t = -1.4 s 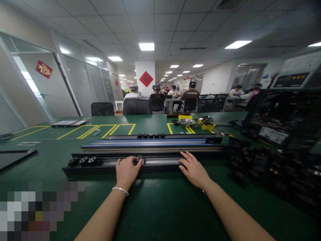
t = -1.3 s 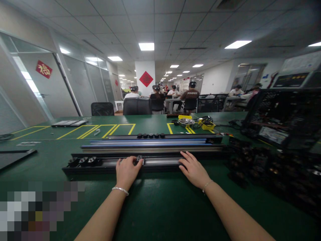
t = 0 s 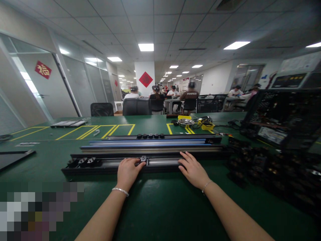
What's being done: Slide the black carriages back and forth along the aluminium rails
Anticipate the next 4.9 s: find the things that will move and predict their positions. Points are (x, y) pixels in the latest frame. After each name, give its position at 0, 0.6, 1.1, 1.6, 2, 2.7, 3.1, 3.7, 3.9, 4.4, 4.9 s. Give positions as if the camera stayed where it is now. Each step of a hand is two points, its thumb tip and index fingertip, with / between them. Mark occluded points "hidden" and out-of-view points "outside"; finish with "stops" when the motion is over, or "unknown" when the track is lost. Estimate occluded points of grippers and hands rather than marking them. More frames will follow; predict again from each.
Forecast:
black carriage with metal top: (143, 160) (146, 160) (148, 160) (150, 160) (152, 160) (154, 160) (155, 160) (157, 160) stops
left hand: (144, 163)/(140, 161) (145, 163)/(142, 161) (146, 164)/(144, 161) (147, 166)/(147, 162) (148, 168)/(148, 162) (150, 171)/(151, 162) (151, 172)/(152, 162) stops
right hand: (180, 166)/(178, 162) (180, 167)/(178, 162) (180, 167)/(178, 163) (180, 167)/(178, 163) (180, 167)/(178, 163) (172, 172)/(167, 163) (169, 175)/(162, 163) (170, 175)/(161, 163) (170, 173)/(161, 163) (171, 172)/(163, 163) (172, 171)/(163, 163)

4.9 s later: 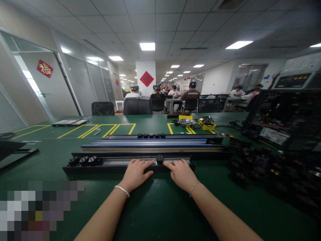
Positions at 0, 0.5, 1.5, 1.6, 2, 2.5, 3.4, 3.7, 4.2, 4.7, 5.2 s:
black carriage with metal top: (160, 160) (162, 160) (165, 160) (166, 160) (167, 160) (169, 159) (171, 159) (172, 159) (173, 160) stops
right hand: (172, 171)/(164, 163) (174, 170)/(166, 163) (176, 170)/(169, 163) (176, 170)/(170, 163) (177, 170)/(171, 163) (177, 169)/(172, 163) (172, 163)/(173, 156) (170, 161)/(172, 157) (172, 160)/(174, 157) stops

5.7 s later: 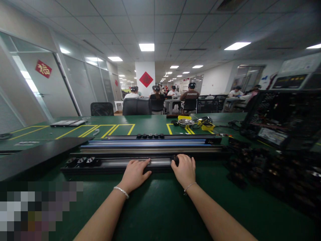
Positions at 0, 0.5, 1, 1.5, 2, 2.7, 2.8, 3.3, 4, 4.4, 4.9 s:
black carriage with metal top: (176, 160) (177, 160) (180, 160) (182, 160) (183, 160) (185, 160) (185, 160) (186, 160) (188, 159) (189, 159) (192, 159)
right hand: (174, 161)/(176, 158) (176, 161)/(178, 157) (178, 160)/(180, 157) (180, 160)/(182, 157) (182, 160)/(183, 158) (184, 160)/(184, 158) (184, 160)/(184, 158) (185, 160)/(185, 159) (186, 160)/(187, 158) (187, 159)/(188, 158) (189, 159)/(190, 158)

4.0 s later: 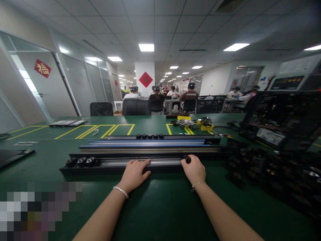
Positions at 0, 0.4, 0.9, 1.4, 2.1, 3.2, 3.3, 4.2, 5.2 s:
black carriage with metal top: (188, 159) (189, 160) (191, 159) (193, 159) (197, 159) hidden hidden hidden hidden
left hand: (150, 172)/(150, 160) (150, 171)/(150, 160) (150, 172)/(150, 160) (150, 172)/(150, 160) (149, 171)/(150, 160) (147, 165)/(148, 162) (145, 164)/(146, 162) (107, 158)/(96, 154) (99, 161)/(92, 158)
right hand: (186, 160)/(186, 158) (187, 160)/(187, 158) (188, 159)/(189, 158) (190, 159)/(192, 157) (193, 158)/(195, 158) (217, 163)/(222, 163) (220, 163)/(226, 162) (178, 168)/(177, 167) (177, 169)/(180, 169)

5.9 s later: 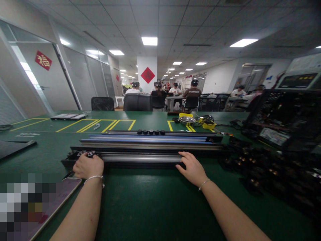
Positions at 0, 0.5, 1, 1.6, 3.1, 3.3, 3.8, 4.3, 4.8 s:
black carriage with metal top: (91, 155) (94, 155) (97, 155) (102, 154) (109, 154) (110, 154) (112, 153) (115, 153) (118, 153)
left hand: (95, 155)/(87, 154) (99, 154)/(91, 154) (102, 153)/(95, 152) (106, 153)/(98, 152) (112, 153)/(107, 151) (113, 153)/(108, 151) (115, 153)/(110, 150) (119, 153)/(113, 150) (121, 153)/(115, 150)

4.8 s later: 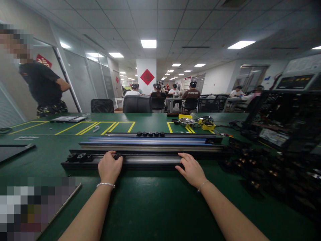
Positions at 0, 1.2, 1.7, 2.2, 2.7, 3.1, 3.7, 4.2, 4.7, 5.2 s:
black carriage with metal top: (117, 156) (126, 156) (129, 156) (134, 157) (137, 157) (141, 157) (145, 158) (148, 158) (149, 157) (151, 157)
left hand: (120, 156)/(114, 153) (129, 156)/(124, 153) (132, 157)/(126, 153) (136, 158)/(131, 154) (138, 158)/(134, 156) (140, 158)/(136, 158) (143, 160)/(141, 158) (145, 162)/(144, 158) (146, 163)/(146, 158) (148, 165)/(148, 158)

